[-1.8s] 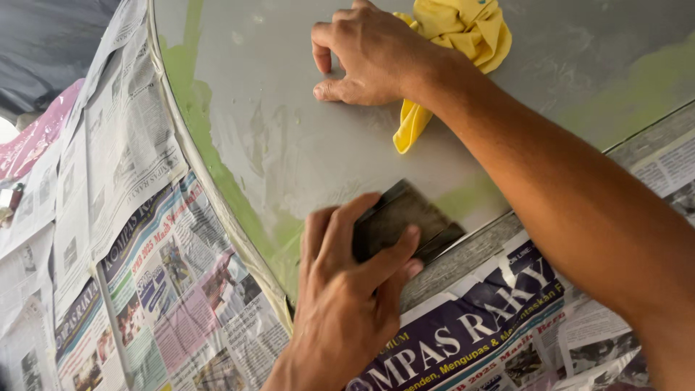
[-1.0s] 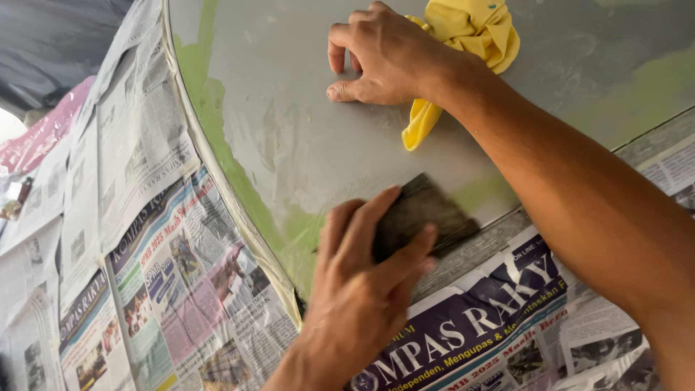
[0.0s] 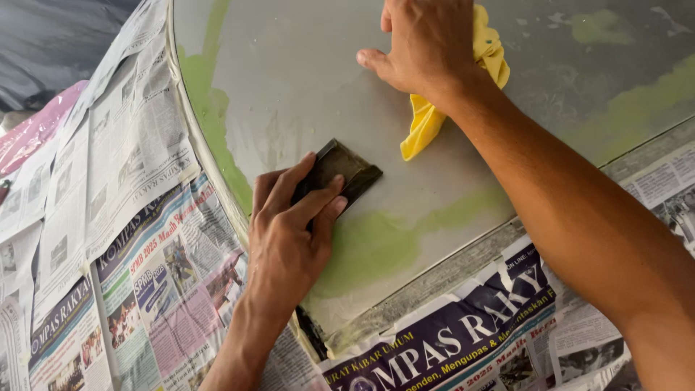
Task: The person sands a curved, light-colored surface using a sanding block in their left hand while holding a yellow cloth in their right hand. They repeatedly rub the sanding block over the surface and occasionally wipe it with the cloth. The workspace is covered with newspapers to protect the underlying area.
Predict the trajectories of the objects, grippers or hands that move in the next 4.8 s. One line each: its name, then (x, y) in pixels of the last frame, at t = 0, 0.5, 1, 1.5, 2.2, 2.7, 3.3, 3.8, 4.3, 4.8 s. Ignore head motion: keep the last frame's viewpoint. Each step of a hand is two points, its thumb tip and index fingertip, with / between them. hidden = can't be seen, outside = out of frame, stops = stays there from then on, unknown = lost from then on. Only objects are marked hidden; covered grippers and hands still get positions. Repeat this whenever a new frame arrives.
dark sanding block: (326, 187) (336, 212) (350, 200) (367, 187) (390, 182) (370, 228) (366, 180) (348, 241) (360, 174) (396, 182)
yellow cloth: (454, 81) (429, 90) (433, 90) (435, 87) (441, 86) (434, 85) (440, 89) (433, 92) (439, 85) (439, 87)
left hand: (337, 212)/(334, 187) (356, 242)/(351, 209) (372, 226)/(367, 195) (390, 223)/(386, 192) (409, 214)/(406, 184) (396, 254)/(394, 221) (386, 215)/(382, 184) (367, 258)/(361, 224) (382, 210)/(382, 182) (419, 222)/(417, 187)
right hand: (362, 54)/(393, 31) (370, 31)/(414, 12) (374, 64)/(426, 20) (377, 62)/(429, 25) (379, 54)/(427, 22) (382, 47)/(425, 16) (387, 47)/(430, 20) (386, 47)/(430, 14) (385, 45)/(428, 18) (393, 46)/(432, 10)

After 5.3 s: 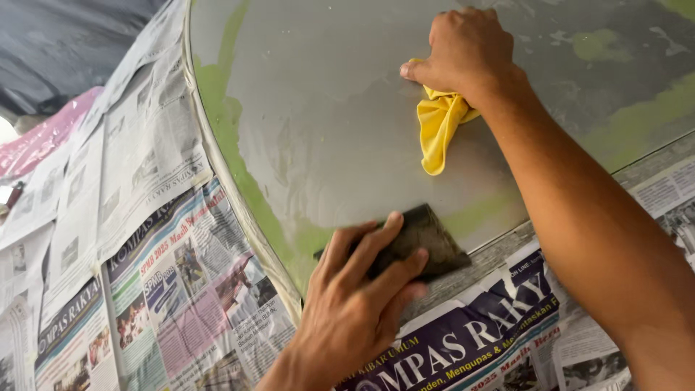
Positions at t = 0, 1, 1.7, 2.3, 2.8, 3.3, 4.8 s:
dark sanding block: (402, 250) (353, 225) (353, 215) (358, 192) (366, 242) (355, 189) (405, 243)
yellow cloth: (447, 111) (446, 109) (448, 109) (446, 114) (447, 121) (448, 109) (532, 111)
left hand: (416, 272)/(416, 239) (366, 256)/(364, 224) (376, 248)/(371, 219) (381, 215)/(375, 186) (377, 265)/(373, 234) (374, 230)/(371, 200) (423, 287)/(420, 248)
right hand: (409, 71)/(442, 38) (408, 71)/(442, 47) (409, 74)/(445, 52) (405, 75)/(438, 41) (405, 77)/(441, 48) (407, 66)/(439, 35) (514, 118)/(516, 82)

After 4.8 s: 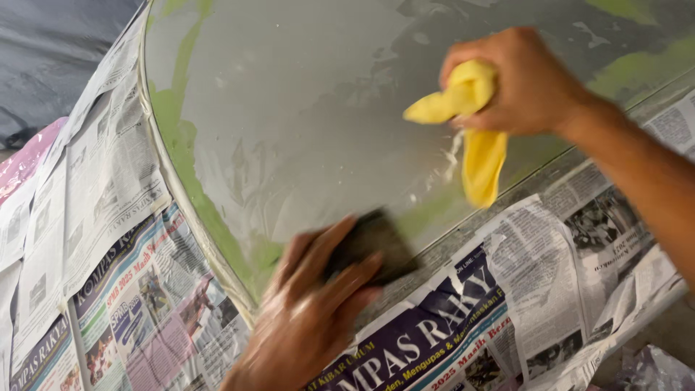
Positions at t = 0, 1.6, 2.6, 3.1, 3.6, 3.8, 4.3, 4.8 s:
dark sanding block: (356, 256) (366, 202) (369, 221) (409, 180) (407, 196) (422, 178) (430, 180) (420, 200)
yellow cloth: (471, 114) (463, 52) (443, 80) (449, 79) (446, 76) (446, 76) (440, 79) (445, 81)
left hand: (376, 297)/(371, 259) (394, 232)/(388, 201) (404, 245)/(401, 213) (424, 221)/(425, 190) (437, 222)/(434, 191) (443, 218)/(440, 189) (458, 211)/(455, 180) (460, 224)/(455, 193)
right hand: (456, 122)/(452, 88) (449, 45)/(460, 26) (430, 70)/(441, 44) (435, 73)/(448, 48) (435, 70)/(445, 39) (432, 70)/(442, 44) (430, 67)/(441, 44) (441, 74)/(448, 40)

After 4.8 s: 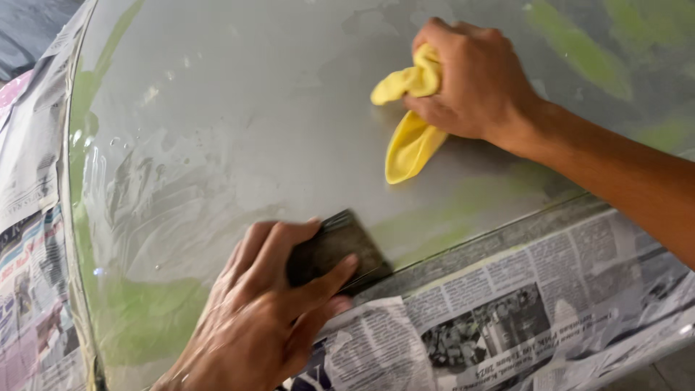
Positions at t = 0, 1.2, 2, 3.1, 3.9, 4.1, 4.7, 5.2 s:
dark sanding block: (321, 258) (376, 231) (346, 240) (290, 257) (405, 186) (372, 210) (436, 201) (413, 196)
yellow cloth: (415, 106) (425, 112) (423, 106) (525, 66) (455, 94) (528, 61) (529, 73) (518, 72)
left hand: (360, 301)/(367, 259) (388, 292)/(392, 248) (372, 292)/(374, 250) (326, 294)/(333, 253) (420, 227)/(429, 193) (406, 252)/(419, 214) (446, 262)/(455, 220) (441, 244)/(447, 216)
right hand: (412, 96)/(427, 58) (423, 106)/(433, 72) (418, 101)/(432, 65) (511, 53)/(533, 25) (452, 74)/(470, 46) (514, 55)/(535, 22) (524, 52)/(543, 30) (514, 49)/(535, 31)

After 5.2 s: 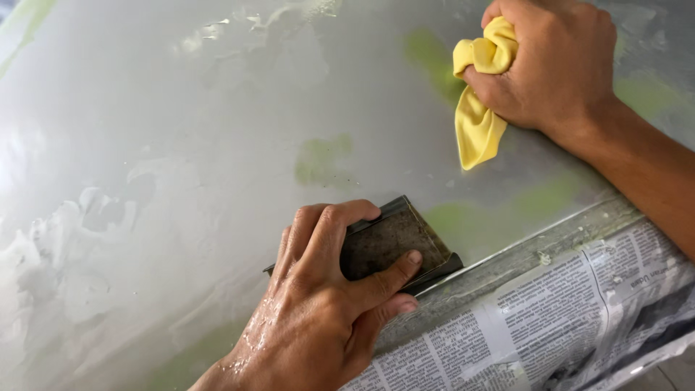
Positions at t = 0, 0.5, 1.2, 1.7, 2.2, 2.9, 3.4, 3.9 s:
dark sanding block: (376, 252) (366, 254) (373, 250) (385, 242) (378, 249) (360, 251) (352, 248) (399, 214)
left hand: (414, 311)/(419, 274) (409, 315)/(414, 275) (409, 299)/(425, 268) (418, 301)/(432, 266) (407, 310)/(421, 270) (390, 302)/(403, 258) (395, 286)/(403, 244) (411, 279)/(422, 232)
right hand: (474, 62)/(495, 40) (471, 64)/(492, 39) (467, 64)/(487, 47) (465, 69)/(490, 46) (467, 69)/(490, 45) (476, 64)/(501, 37) (469, 67)/(496, 30) (471, 60)/(496, 26)

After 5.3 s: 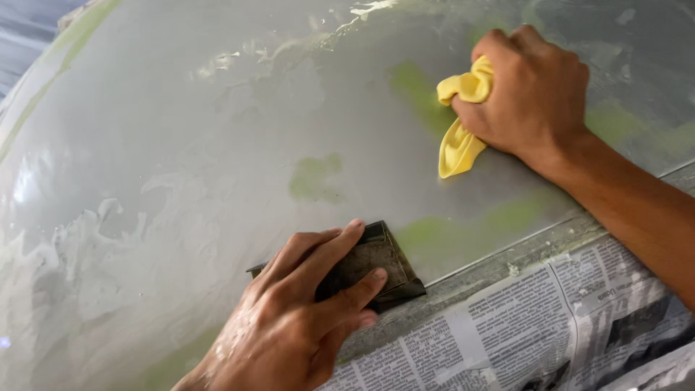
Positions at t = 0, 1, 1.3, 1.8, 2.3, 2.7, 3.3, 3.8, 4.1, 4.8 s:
dark sanding block: (347, 272) (359, 224) (323, 259) (386, 196) (277, 265) (304, 266) (357, 235) (330, 265) (367, 192) (309, 278)
yellow cloth: (464, 111) (461, 100) (459, 89) (455, 95) (454, 95) (454, 93) (469, 104) (451, 136) (445, 152) (435, 162)
left hand: (385, 303)/(395, 259) (384, 268)/(394, 227) (347, 304)/(351, 257) (412, 239)/(422, 203) (321, 303)/(327, 262) (334, 311)/(340, 269) (383, 271)/(388, 235) (370, 303)/(374, 257) (390, 237)/(395, 197) (347, 315)/(355, 264)
right hand: (464, 88)/(486, 66) (452, 84)/(475, 60) (453, 80)/(475, 52) (449, 84)/(467, 54) (447, 88)/(464, 65) (449, 88)/(465, 61) (455, 117)/(459, 71) (431, 164)/(421, 109) (431, 169)/(413, 132) (425, 180)/(406, 138)

